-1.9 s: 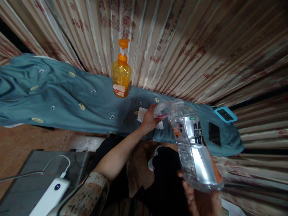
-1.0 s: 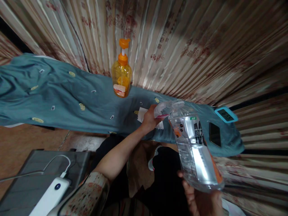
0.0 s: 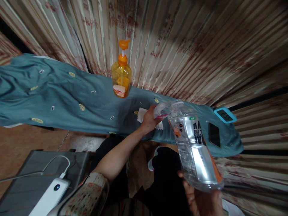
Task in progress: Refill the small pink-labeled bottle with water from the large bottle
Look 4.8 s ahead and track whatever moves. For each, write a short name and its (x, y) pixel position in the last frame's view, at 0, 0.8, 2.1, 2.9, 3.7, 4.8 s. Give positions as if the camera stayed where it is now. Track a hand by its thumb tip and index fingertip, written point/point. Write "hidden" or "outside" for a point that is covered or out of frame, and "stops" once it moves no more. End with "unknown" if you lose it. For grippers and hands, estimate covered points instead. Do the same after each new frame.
right hand: (216, 185)/(202, 164) (216, 185)/(203, 161) (215, 183)/(205, 157) (213, 182)/(203, 160) (216, 182)/(203, 159) (219, 183)/(202, 162)

